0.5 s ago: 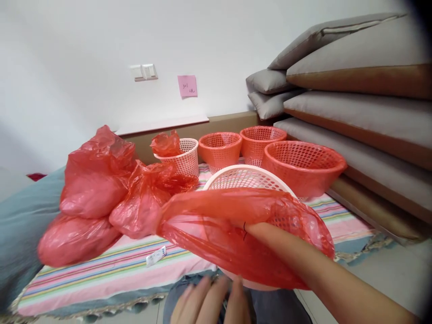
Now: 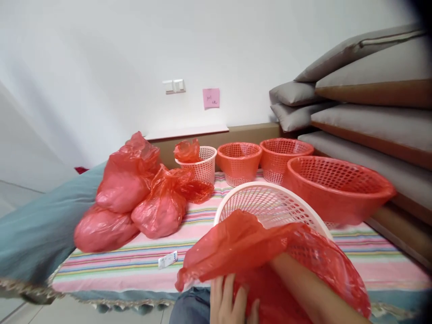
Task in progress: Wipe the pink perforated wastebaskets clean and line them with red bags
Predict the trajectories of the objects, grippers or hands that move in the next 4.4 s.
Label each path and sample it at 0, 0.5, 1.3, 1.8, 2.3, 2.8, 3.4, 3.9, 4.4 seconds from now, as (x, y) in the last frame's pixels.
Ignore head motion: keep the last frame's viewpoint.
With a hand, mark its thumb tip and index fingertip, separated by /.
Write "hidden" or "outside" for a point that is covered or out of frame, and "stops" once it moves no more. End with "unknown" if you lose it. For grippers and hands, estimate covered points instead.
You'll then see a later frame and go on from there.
pink perforated wastebasket: (271, 229) (271, 229) (271, 229) (271, 229) (271, 229) (271, 229) (271, 229) (271, 229) (251, 221)
red plastic bag: (270, 265) (241, 246) (244, 204) (241, 200) (242, 202) (243, 204) (248, 213) stops
left hand: (244, 292)/(246, 289) (227, 273)/(231, 262) (193, 184)/(189, 182) (195, 176)/(200, 168) unknown

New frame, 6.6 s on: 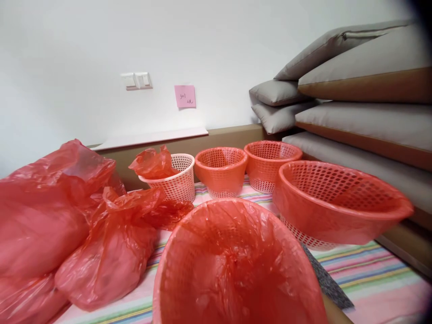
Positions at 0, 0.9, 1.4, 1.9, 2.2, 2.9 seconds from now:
pink perforated wastebasket: hidden hidden hidden hidden (219, 262) (235, 304)
red plastic bag: hidden hidden hidden hidden (214, 244) (220, 280)

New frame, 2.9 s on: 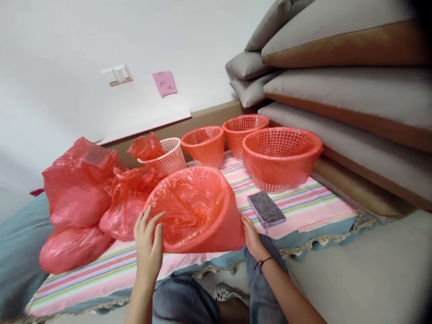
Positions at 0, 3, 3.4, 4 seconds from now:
pink perforated wastebasket: (194, 212) (203, 244) (197, 245) (195, 246)
red plastic bag: (192, 210) (203, 240) (197, 241) (196, 244)
left hand: (158, 222)/(159, 212) (217, 245)/(216, 212) (218, 247)/(216, 212) (196, 234)/(195, 209)
right hand: (242, 217)/(239, 214) (226, 190)/(219, 184) (226, 198)/(222, 190) (224, 210)/(224, 191)

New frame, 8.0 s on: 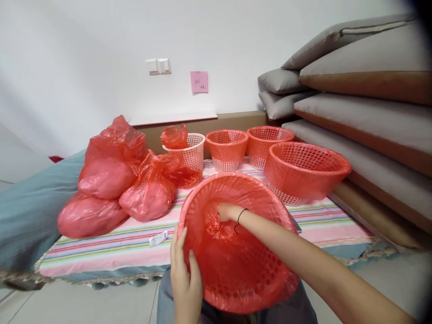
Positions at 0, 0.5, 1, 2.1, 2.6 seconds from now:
pink perforated wastebasket: (236, 243) (239, 238) (227, 203) (217, 207) (212, 195)
red plastic bag: (233, 240) (236, 235) (226, 202) (217, 205) (211, 191)
left hand: (190, 250)/(187, 228) (195, 237)/(193, 219) (184, 195)/(181, 187) (197, 234)/(194, 231) (186, 216)/(191, 215)

